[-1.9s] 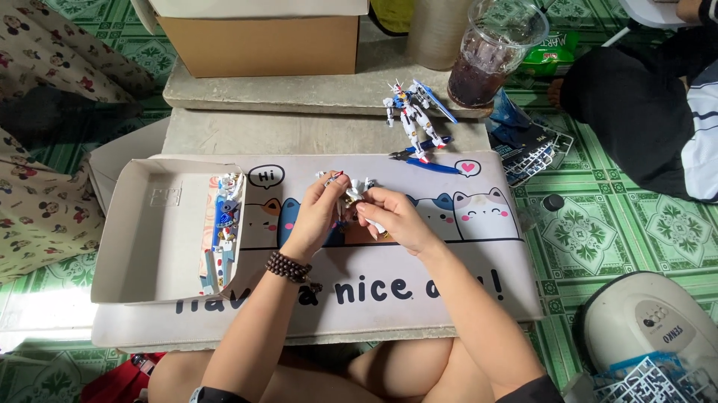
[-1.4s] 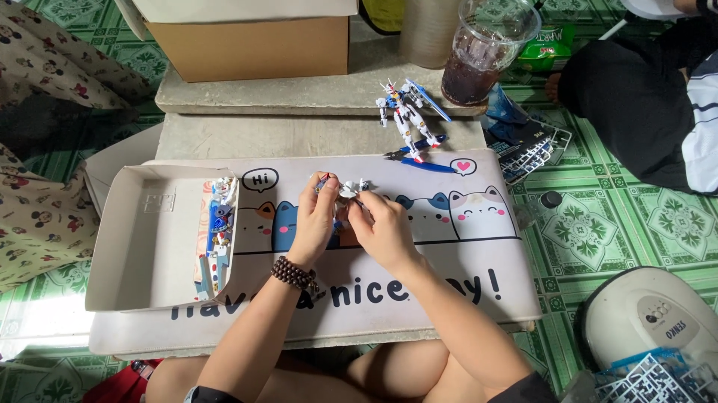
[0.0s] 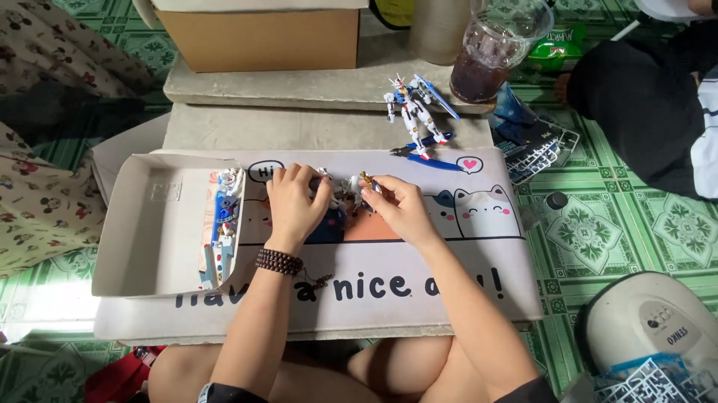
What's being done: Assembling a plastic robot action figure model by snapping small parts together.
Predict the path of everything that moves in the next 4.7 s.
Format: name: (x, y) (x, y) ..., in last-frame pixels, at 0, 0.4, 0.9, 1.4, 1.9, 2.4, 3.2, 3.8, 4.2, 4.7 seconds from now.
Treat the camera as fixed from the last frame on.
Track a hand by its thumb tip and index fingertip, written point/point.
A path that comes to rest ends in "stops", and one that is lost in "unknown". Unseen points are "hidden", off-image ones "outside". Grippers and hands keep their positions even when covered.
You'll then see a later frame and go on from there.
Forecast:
partly assembled robot figure: (341, 193) (319, 182) (332, 186) stops
white robot leg piece: (370, 190) (362, 205) (380, 214) (371, 178) (366, 189) (376, 193) (417, 171) (367, 193) stops
small blue robot foot piece: hidden hidden (367, 204) (370, 168) (387, 191) (395, 180) (437, 152) (392, 173) stops
left hand: (327, 178)/(319, 182) (350, 181)/(345, 201) (288, 157)/(290, 191) (349, 181)/(336, 195) (351, 179)/(357, 190) (374, 206)/(359, 195) (378, 210)/(361, 203) (383, 205)/(364, 188) (376, 199)/(366, 194) (376, 196)/(368, 200)
right hand: (362, 190)/(359, 188) (351, 203)/(355, 192) (367, 197)/(367, 211) (376, 183)/(372, 173) (365, 192)/(363, 187) (374, 182)/(378, 190) (416, 151)/(421, 164) (381, 174)/(372, 184) (377, 180)/(374, 186) (382, 173)/(376, 186)

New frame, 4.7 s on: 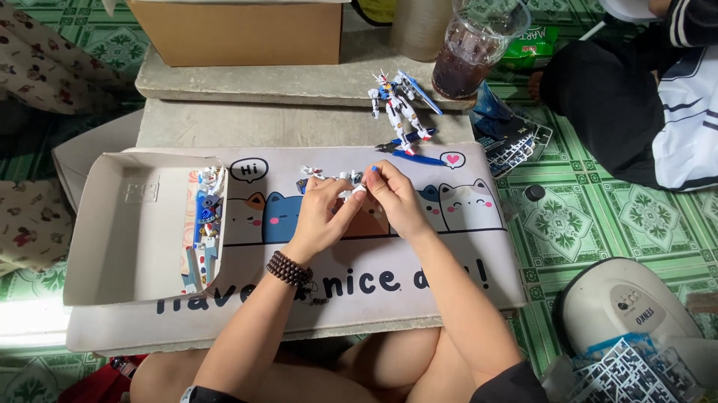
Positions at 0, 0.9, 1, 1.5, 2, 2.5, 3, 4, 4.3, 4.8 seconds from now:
white robot leg piece: (352, 193) (331, 176) (330, 164) (354, 179) (357, 178) (360, 170) (352, 177) (356, 180) stops
left hand: (364, 193)/(356, 197) (333, 173)/(337, 161) (333, 173)/(339, 163) (346, 182)/(348, 173) (359, 193)/(354, 172) (357, 187)/(356, 174) (338, 181)/(346, 175) (357, 192)/(353, 161) (354, 194)/(359, 162) (358, 198)/(359, 164)
right hand: (370, 170)/(364, 183) (368, 174)/(369, 174) (362, 185)/(362, 184) (355, 182)/(349, 168) (363, 179)/(350, 160) (363, 176)/(353, 153) (373, 171)/(363, 173) (363, 193)/(359, 162) (363, 192)/(360, 160) (364, 192)/(361, 153)

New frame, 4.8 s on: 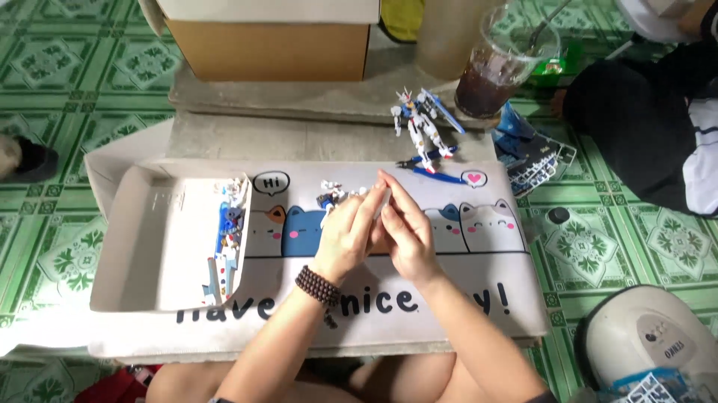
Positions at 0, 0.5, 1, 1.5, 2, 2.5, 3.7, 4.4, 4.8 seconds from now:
white robot leg piece: (384, 199) (386, 204) (389, 204) (381, 205) (380, 207) (384, 224) (388, 225) (393, 223) (373, 202)
left hand: (382, 215)/(384, 182) (378, 215)/(386, 191) (374, 211)/(379, 191) (373, 208)/(372, 206) (372, 208)/(373, 204) (375, 208)/(382, 213) (407, 240)/(382, 217) (409, 237)/(385, 213) (378, 212)/(371, 197)
right hand: (387, 209)/(386, 171) (387, 217)/(391, 185) (387, 211)/(390, 197) (383, 218)/(387, 204) (392, 216)/(386, 194) (387, 218)/(381, 212) (385, 207)/(390, 211) (389, 205)/(390, 208) (387, 203)/(376, 193)

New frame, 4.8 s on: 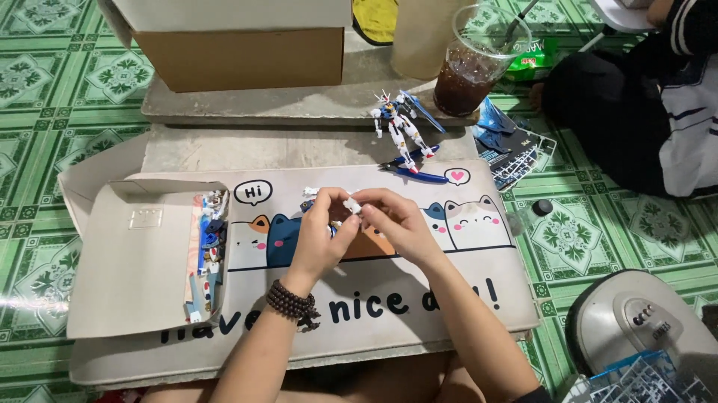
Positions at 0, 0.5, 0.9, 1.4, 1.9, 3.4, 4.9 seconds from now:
white robot leg piece: (352, 206) (357, 222) (364, 215) (373, 205) (370, 208) (371, 221) (354, 207)
left hand: (358, 217)/(351, 201) (351, 227)/(365, 221) (348, 237)/(372, 229) (356, 224)/(370, 198) (365, 216)/(366, 202) (351, 217)/(368, 205) (352, 209)/(355, 201)
right hand: (366, 207)/(355, 197) (358, 224)/(350, 215) (361, 221)/(344, 229) (374, 203)/(366, 204) (376, 201)/(362, 190) (367, 228)/(357, 187) (363, 218)/(352, 190)

